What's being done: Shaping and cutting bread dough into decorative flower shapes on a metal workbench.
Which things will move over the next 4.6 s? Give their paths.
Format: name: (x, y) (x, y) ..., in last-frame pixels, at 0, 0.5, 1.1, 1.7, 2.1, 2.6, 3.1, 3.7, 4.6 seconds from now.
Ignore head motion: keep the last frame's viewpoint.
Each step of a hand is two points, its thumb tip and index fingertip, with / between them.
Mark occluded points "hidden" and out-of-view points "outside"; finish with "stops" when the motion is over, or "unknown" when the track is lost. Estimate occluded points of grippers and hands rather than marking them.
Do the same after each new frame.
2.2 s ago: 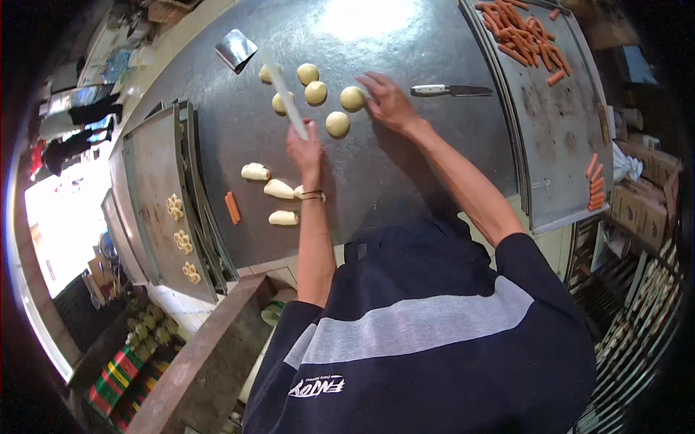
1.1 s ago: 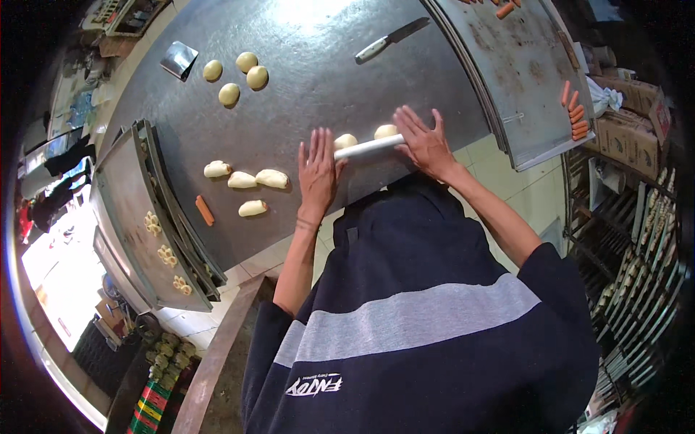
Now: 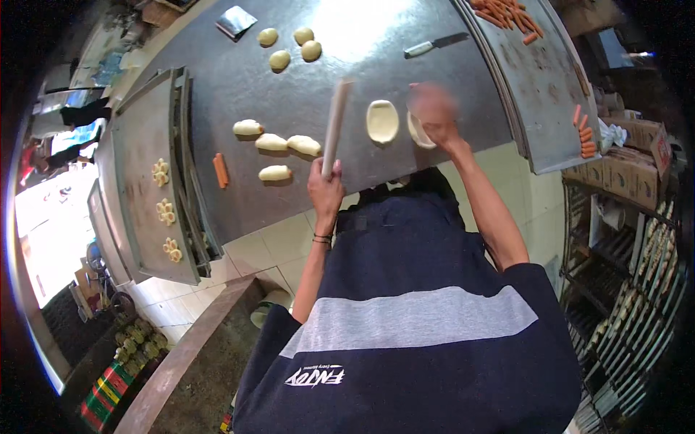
white rolling pin: (336, 128) (219, 102) (212, 182) (283, 105) (350, 88) (386, 131) (375, 108) (378, 139) (359, 96)
dough ball: (382, 120) (384, 75) (362, 73) stops
dough ball: (419, 128) (398, 67) (392, 71) stops
dough ball: (311, 50) (311, 50) (315, 63) (371, 149) (362, 138) (368, 133) (355, 129) (347, 122) (356, 137)
dough ball: (304, 36) (304, 36) (308, 44) (366, 86) (407, 123) (404, 125) (392, 120) (386, 116) (382, 128)
left hand: (331, 161)/(325, 156) (258, 123)/(257, 118) (241, 199)/(230, 198) (301, 146)/(295, 132) (342, 128)/(335, 125) (357, 149)/(359, 126) (343, 83)/(319, 59) (338, 159)/(334, 138) (347, 132)/(339, 130)
right hand: (413, 98)/(412, 84) (387, 82)/(391, 78) (321, 66)/(327, 41) (398, 161)/(381, 141) (402, 127)/(411, 115) (424, 134)/(416, 111) (398, 68)/(407, 45) (412, 142)/(419, 118) (389, 127)/(388, 122)

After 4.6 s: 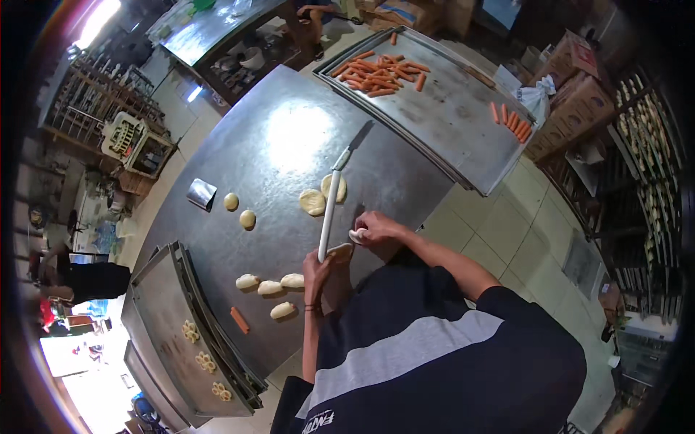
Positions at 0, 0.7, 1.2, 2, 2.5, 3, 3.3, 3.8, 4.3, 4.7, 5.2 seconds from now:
white rolling pin: (328, 215) (360, 241) (222, 198) (372, 229) (341, 243) (341, 231) (363, 256) (359, 237) (377, 272) (350, 212) (316, 197)
dough ball: (340, 253) (336, 228) stops
dough ball: (356, 235) (369, 211) stops
dough ball: (248, 219) (248, 219) (262, 225) (375, 279) (359, 270) (354, 264) (354, 262) (359, 257) (359, 256) (371, 254) (343, 239)
dough ball: (231, 202) (231, 202) (231, 202) (369, 254) (361, 252) (374, 249) (381, 245) (385, 239) (387, 237) (389, 237) (385, 179)
left hand: (332, 250)/(326, 250) (366, 278)/(359, 264) (254, 211)/(237, 206) (381, 260)/(373, 238) (357, 270)/(346, 262) (340, 266)/(334, 254) (352, 280)/(346, 264) (335, 224)/(308, 210) (359, 294)/(351, 278) (358, 248)/(352, 235) (328, 238)/(328, 228)
right hand: (363, 230)/(361, 226) (399, 243)/(388, 221) (415, 254)/(409, 216) (415, 245)/(410, 211) (365, 248)/(358, 240) (381, 257)/(371, 238) (400, 235)/(383, 221) (372, 202)/(363, 177) (420, 255)/(407, 240) (399, 238)/(387, 213) (393, 181)/(390, 176)

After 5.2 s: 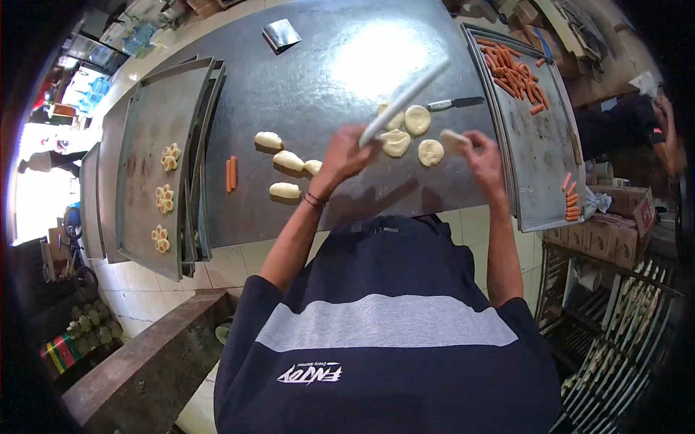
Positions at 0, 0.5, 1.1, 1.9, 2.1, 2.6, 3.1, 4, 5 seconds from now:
white rolling pin: (402, 102) (343, 135) (281, 83) stops
dough ball: (380, 159) (369, 119) (369, 119) (369, 119) (369, 119) (369, 119) (356, 124) (346, 131) (346, 131)
sausage: (233, 173) (233, 173) (233, 173) (432, 157) (429, 168) (487, 120) (489, 106) (471, 107) hidden
sausage: (228, 176) (228, 176) (228, 176) (420, 167) (415, 171) (397, 183) (397, 195) stops
left hand: (372, 146)/(378, 138) (342, 174)/(333, 163) (251, 138)/(227, 130) (405, 181)/(411, 156) (409, 184)/(410, 166) (389, 189)/(389, 177) (335, 123)/(317, 111) (426, 145)/(428, 121) (458, 140)/(461, 121)
right hand: (458, 147)/(457, 141) (431, 190)/(439, 168) (442, 193)/(450, 172) (408, 167)/(405, 160) (417, 172)/(413, 173) (474, 134)/(470, 133) (471, 128)/(468, 127) (457, 143)/(460, 128) (465, 143)/(465, 122)

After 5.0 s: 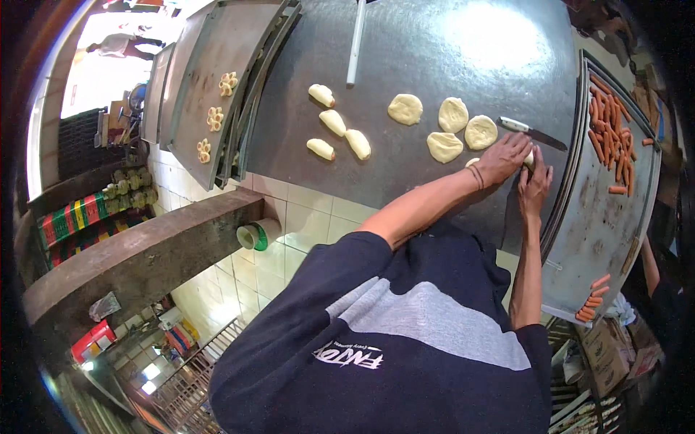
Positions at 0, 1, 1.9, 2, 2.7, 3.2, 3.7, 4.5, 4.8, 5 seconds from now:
dough ball: (528, 158) (531, 184) (521, 192) (520, 189) (513, 185) (519, 192) stops
dough-wrapped sausage roll: (321, 95) (321, 95) (321, 95) (321, 95) (290, 95) (295, 103) stops
dough-wrapped sausage roll: (333, 122) (333, 122) (333, 122) (333, 122) (333, 122) (341, 118) (354, 111) (353, 117) stops
dough-wrapped sausage roll: (320, 149) (320, 149) (294, 139) (280, 135) (280, 128) stops
sausage: (433, 187) (433, 187) (433, 187) (433, 187) (433, 187) (433, 187) (433, 187) (458, 164) (478, 163) (475, 164)
left hand: (519, 162)/(530, 146) (423, 146)/(421, 128) (300, 138)/(277, 133) (289, 131)/(266, 125) (304, 91)/(293, 81) (348, 114)/(327, 101) (366, 109)/(354, 93) (456, 168)/(453, 161) (473, 167)/(475, 156) (461, 174)/(470, 156)
right hand: (526, 168)/(534, 148) (530, 191)/(546, 174) (518, 196)/(529, 180) (518, 194)/(530, 179) (511, 190)/(522, 176) (516, 194)/(528, 180) (514, 190)/(526, 176) (492, 168)/(498, 156) (486, 164)/(488, 161) (478, 175)/(484, 161)

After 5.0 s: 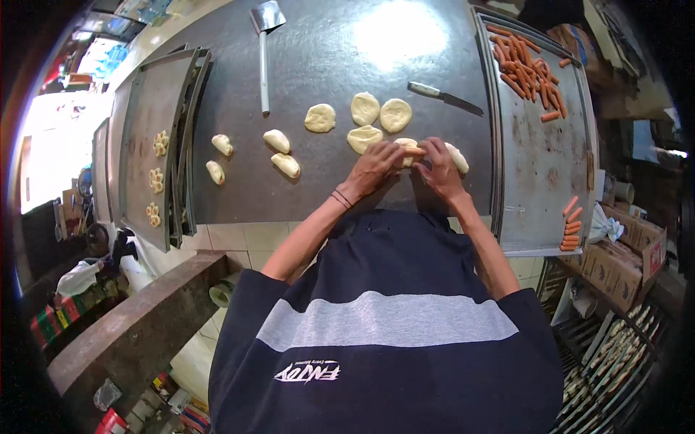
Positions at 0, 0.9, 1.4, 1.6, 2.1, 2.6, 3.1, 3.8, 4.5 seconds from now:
dough ball: (364, 138) (364, 138) (364, 138) (364, 138) (364, 138) (364, 138) (364, 138) (364, 138) (385, 173)
dough ball: (407, 151) (430, 161) (384, 178) (384, 179) (307, 193) (214, 178) (258, 182) (262, 206) (262, 206)
dough ball: (457, 158) (464, 164) (458, 158) (457, 159) (402, 178) (260, 162) (275, 185) stops
sausage: (549, 116) (549, 116) (549, 116) (549, 116) (549, 116) (549, 116) (549, 116) (543, 114) (428, 160)
left hand: (401, 166)/(405, 146) (433, 162)/(438, 147) (392, 185)/(397, 164) (397, 186)/(401, 166) (329, 199)/(337, 183) (235, 163)/(240, 159) (280, 186)/(252, 164) (348, 135)/(345, 126) (380, 172)/(374, 164)
right hand: (419, 161)/(420, 146) (467, 160)/(470, 151) (460, 161)/(462, 147) (461, 160)/(463, 147) (419, 172)/(413, 168) (297, 178)/(281, 152) (385, 165)/(386, 146) (544, 116)/(543, 112) (444, 143)/(437, 142)

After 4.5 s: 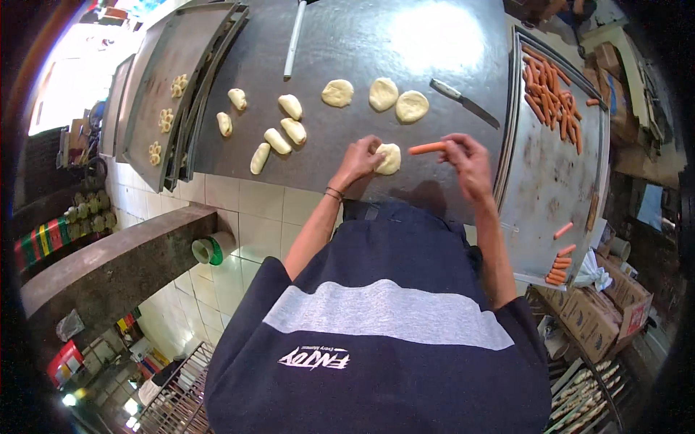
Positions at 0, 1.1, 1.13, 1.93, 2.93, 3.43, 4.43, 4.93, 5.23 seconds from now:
dough ball: (387, 158) (384, 155) (386, 155) (381, 152) (332, 132) (320, 135) (360, 140) (365, 141) (368, 145)
white-handled knife: (464, 101) (464, 101) (464, 101) (464, 101) (464, 101) (465, 102) (385, 173) (359, 157) (352, 155)
left hand: (382, 157)/(379, 149) (374, 147)/(369, 144) (373, 146)/(368, 141) (371, 154)/(378, 141) (338, 141)/(326, 120) (329, 161)/(320, 138) (354, 150)/(362, 126) (361, 149)/(369, 133) (362, 153)/(366, 130)
right hand: (450, 140)/(444, 138) (398, 141)/(399, 136) (399, 140)/(401, 134) (434, 153)/(427, 136) (439, 146)/(442, 126) (440, 94)/(446, 82) (393, 185)/(399, 183) (375, 176)/(387, 157) (366, 180)/(379, 150)

